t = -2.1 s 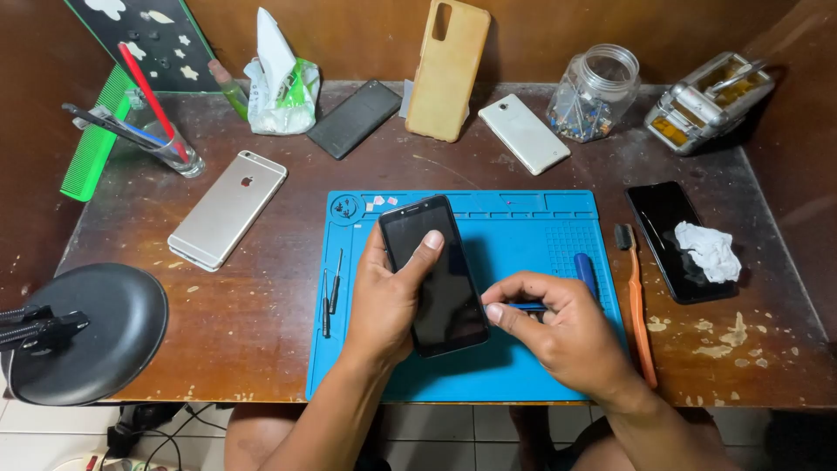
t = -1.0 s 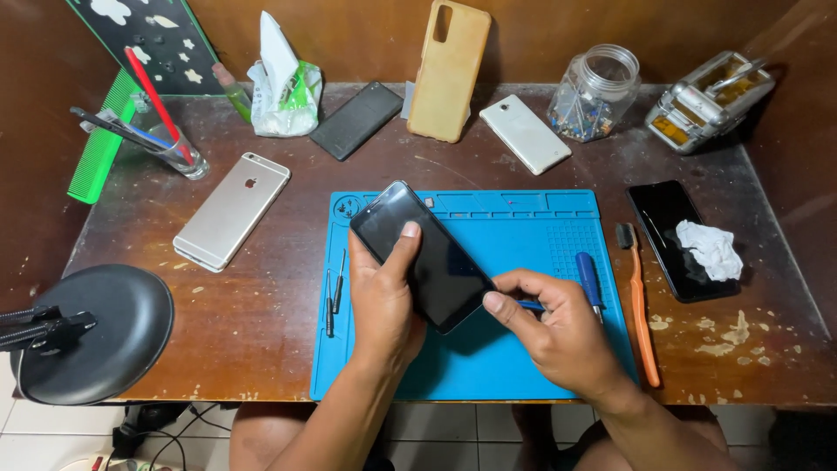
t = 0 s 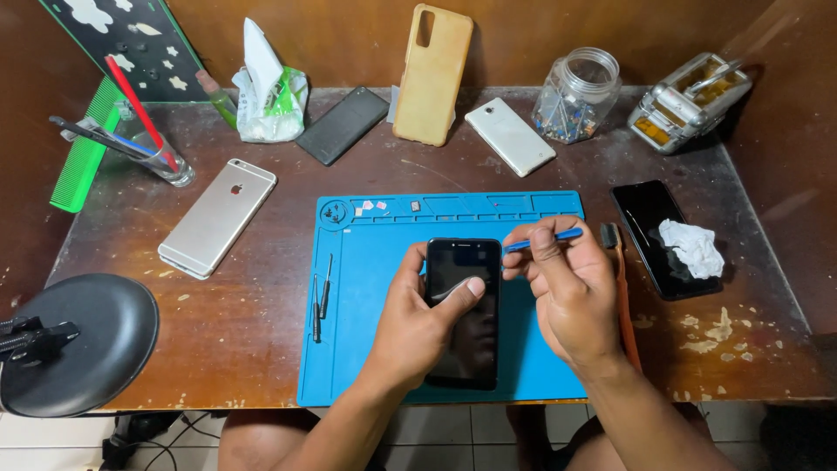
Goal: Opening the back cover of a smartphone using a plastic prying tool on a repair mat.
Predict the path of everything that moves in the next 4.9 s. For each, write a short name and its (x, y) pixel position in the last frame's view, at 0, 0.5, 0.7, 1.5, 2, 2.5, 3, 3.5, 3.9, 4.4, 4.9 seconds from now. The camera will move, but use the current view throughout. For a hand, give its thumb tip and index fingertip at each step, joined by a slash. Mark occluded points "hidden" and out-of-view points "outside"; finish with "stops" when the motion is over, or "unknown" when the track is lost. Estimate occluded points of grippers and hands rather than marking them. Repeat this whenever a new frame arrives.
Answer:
black smartphone: (462, 313) (469, 320) (471, 322) (470, 332) (469, 335) (468, 341) (457, 336) (450, 339) (441, 339) (437, 345) (441, 351)
blue plastic prying tool: (543, 239) (544, 242) (545, 246) (550, 248) (549, 251) (548, 248) (547, 249) (536, 252) (526, 258) (520, 264) (514, 265)
left hand: (474, 281)/(458, 257) (487, 283)/(472, 261) (490, 285)/(475, 257) (495, 289)/(482, 256) (494, 294)/(480, 266) (500, 303)/(488, 267) (487, 300)/(473, 267) (484, 310)/(461, 289) (478, 313)/(453, 297) (479, 323)/(459, 302) (482, 337)/(461, 311)
right hand: (543, 227)/(533, 234) (517, 241)/(523, 242) (513, 247)/(513, 248) (513, 249)/(513, 257) (512, 252)/(514, 257) (512, 249)/(511, 257) (516, 252)/(511, 257) (500, 260)/(499, 268) (492, 268)/(491, 275) (485, 274)/(484, 287) (478, 277)/(479, 289)

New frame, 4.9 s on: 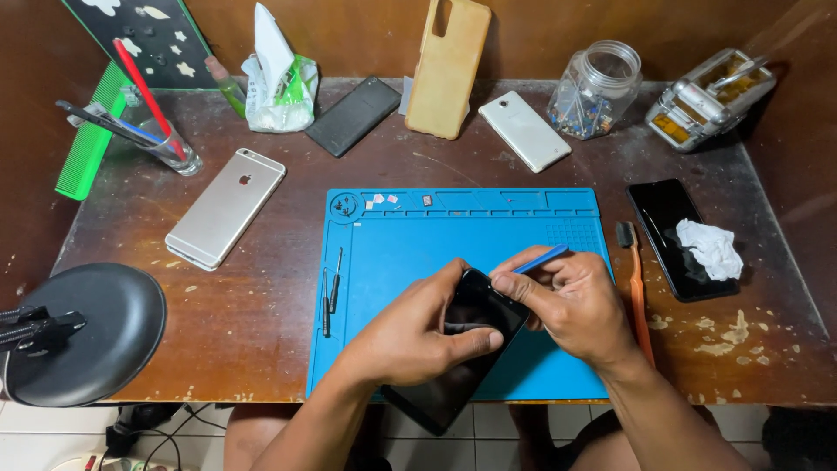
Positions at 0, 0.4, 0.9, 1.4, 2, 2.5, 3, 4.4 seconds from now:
black smartphone: (455, 351) (458, 355) (454, 357) (453, 365) (458, 350) (463, 328) (452, 253) (411, 246)
blue plastic prying tool: (531, 264) (530, 267) (529, 267) (523, 273) (535, 262) (545, 255) (578, 247) (512, 296)
left hand: (498, 337)/(476, 310) (500, 345)/(477, 317) (498, 348)/(486, 311) (496, 354)/(478, 323) (485, 345)/(479, 270) (448, 331)/(456, 245) (470, 264)/(457, 226) (423, 235)/(400, 207)
right hand: (494, 276)/(494, 288) (496, 279)/(496, 294) (502, 284)/(498, 291) (488, 287)/(488, 294) (505, 271)/(498, 285) (515, 262)/(507, 274) (536, 241)/(528, 268) (485, 294)/(488, 293)

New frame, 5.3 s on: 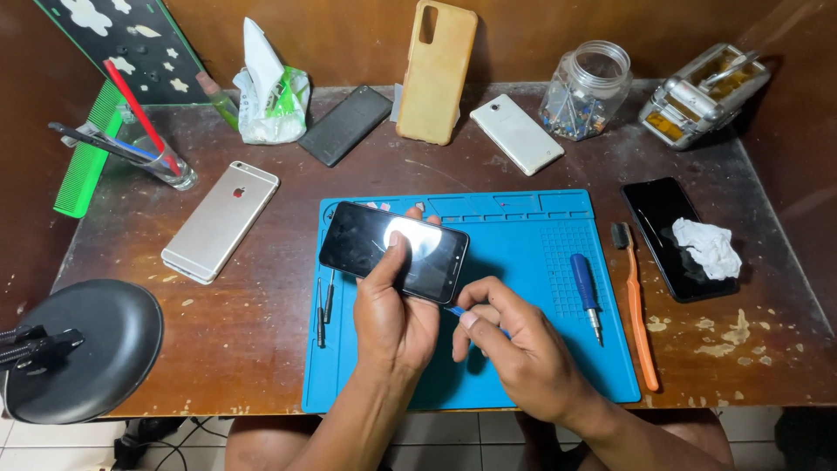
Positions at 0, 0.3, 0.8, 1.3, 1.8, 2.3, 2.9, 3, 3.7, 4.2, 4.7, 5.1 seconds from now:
blue plastic prying tool: (479, 322) (466, 312) (458, 307) (471, 298) (455, 315) (459, 310) (474, 314) (478, 315) (496, 320) (495, 334) (495, 321) (498, 320)
left hand: (397, 236)/(405, 216) (396, 234)/(398, 216) (401, 240)/(391, 216) (409, 243)/(384, 217) (405, 239)/(387, 217) (406, 242)/(387, 219) (412, 245)/(387, 218) (413, 245)/(389, 219) (424, 247)/(410, 220) (426, 249)/(411, 223) (416, 251)/(401, 225) (420, 250)/(403, 224)
right hand: (465, 315)/(457, 314) (470, 316)/(461, 313) (455, 309)/(450, 318) (471, 301)/(473, 322) (460, 316)/(459, 328) (461, 311)/(465, 319) (464, 308)/(468, 321) (461, 310)/(467, 323) (465, 304)/(472, 315) (462, 317)/(470, 331) (469, 310)/(472, 316) (472, 307)/(472, 313)

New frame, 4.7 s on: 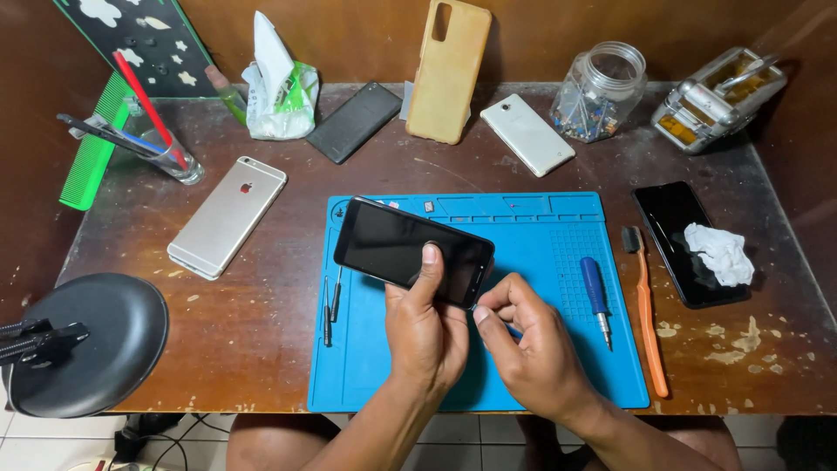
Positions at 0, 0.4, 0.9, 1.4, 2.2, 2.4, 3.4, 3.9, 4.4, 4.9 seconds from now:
black smartphone: (413, 253) (415, 253) (414, 254) (418, 257) (422, 259) (424, 262) (430, 264) (436, 266) (445, 266) (465, 278)
blue plastic prying tool: (506, 323) (509, 323) (508, 320) (520, 316) (524, 314) (531, 308) (539, 300) (525, 279) (543, 325) (548, 339)
left hand: (427, 251)/(412, 224) (432, 250)/(414, 223) (426, 251)/(408, 223) (435, 255)/(418, 230) (447, 259)/(435, 232) (450, 262)/(436, 236) (461, 266)/(453, 238) (465, 266)/(463, 259) (487, 273)/(465, 271) (508, 302)/(486, 294)
right hand: (479, 312)/(482, 318) (482, 309)/(483, 315) (482, 309)/(480, 313) (486, 298)/(490, 307) (493, 296)/(494, 303) (503, 290)/(505, 299) (514, 287)/(500, 261) (522, 286)/(513, 285) (516, 318)/(521, 318) (513, 340)/(523, 337)

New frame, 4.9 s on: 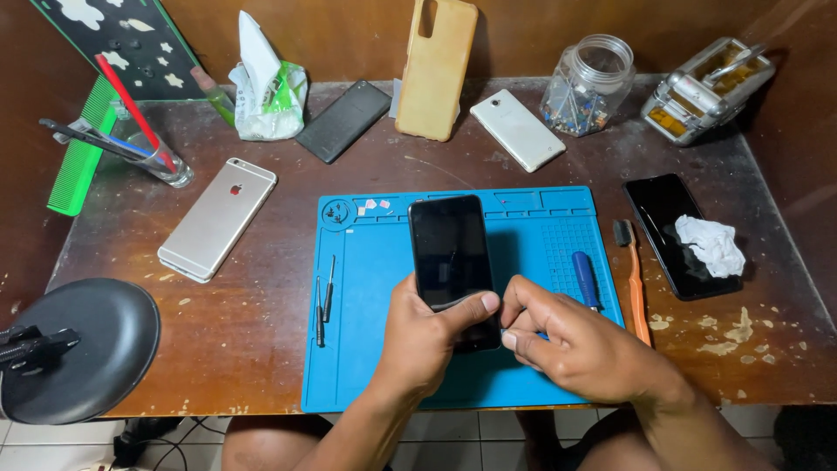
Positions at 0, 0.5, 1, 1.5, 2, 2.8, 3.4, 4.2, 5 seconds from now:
black smartphone: (454, 275) (462, 281) (459, 283) (461, 285) (459, 285) (470, 295) (476, 304) (478, 309) (469, 317)
blue plastic prying tool: (539, 334) (541, 322) (543, 316) (544, 322) (537, 324) (548, 311) (552, 295) hidden hidden
left hand: (497, 298)/(475, 290) (506, 305)/(495, 293) (497, 305)/(482, 298) (489, 294)/(473, 302) (492, 298)/(485, 297) (506, 312)/(498, 304) (507, 320)/(506, 306) (512, 327)/(511, 296) (512, 334)/(488, 279)
right hand: (504, 336)/(513, 333) (503, 328)/(517, 328) (510, 322)/(516, 333) (501, 324)/(514, 326) (501, 321)/(506, 329) (513, 312)/(507, 299) (514, 292)/(539, 307) (522, 279)/(545, 297) (522, 292)/(495, 239)

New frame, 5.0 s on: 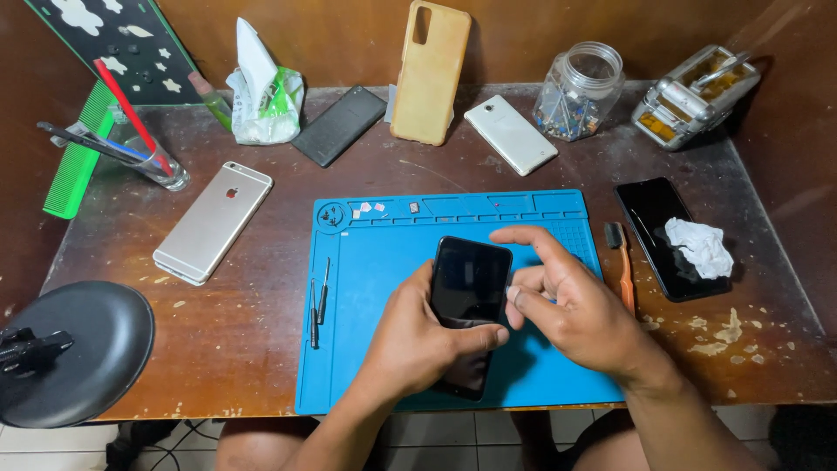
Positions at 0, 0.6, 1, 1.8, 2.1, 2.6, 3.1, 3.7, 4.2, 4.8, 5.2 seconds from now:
black smartphone: (463, 318) (462, 321) (464, 321) (462, 324) (456, 331) (453, 339) (457, 320) (409, 262) (401, 258) stops
blue plastic prying tool: hidden (546, 288) (552, 281) (548, 270) (518, 280) (515, 289) (518, 262) (472, 316) (469, 320) (453, 317) (446, 317)
left hand: (505, 334)/(482, 281) (504, 338)/(475, 282) (503, 340)/(474, 286) (500, 345)/(470, 297) (484, 363)/(451, 315) (477, 374)/(444, 324) (490, 346)/(464, 296) (434, 256)/(412, 228) (426, 249)/(404, 226) (436, 246)/(398, 242) (431, 244)/(395, 240)
right hand: (515, 293)/(488, 241) (520, 276)/(490, 260) (524, 271)/(499, 267) (522, 265)/(505, 275) (520, 290)/(508, 294) (523, 294)/(511, 296) (525, 255)/(500, 243) (480, 319)/(470, 319) (477, 321)/(466, 313) (455, 322)/(445, 308) (445, 323)/(442, 313)

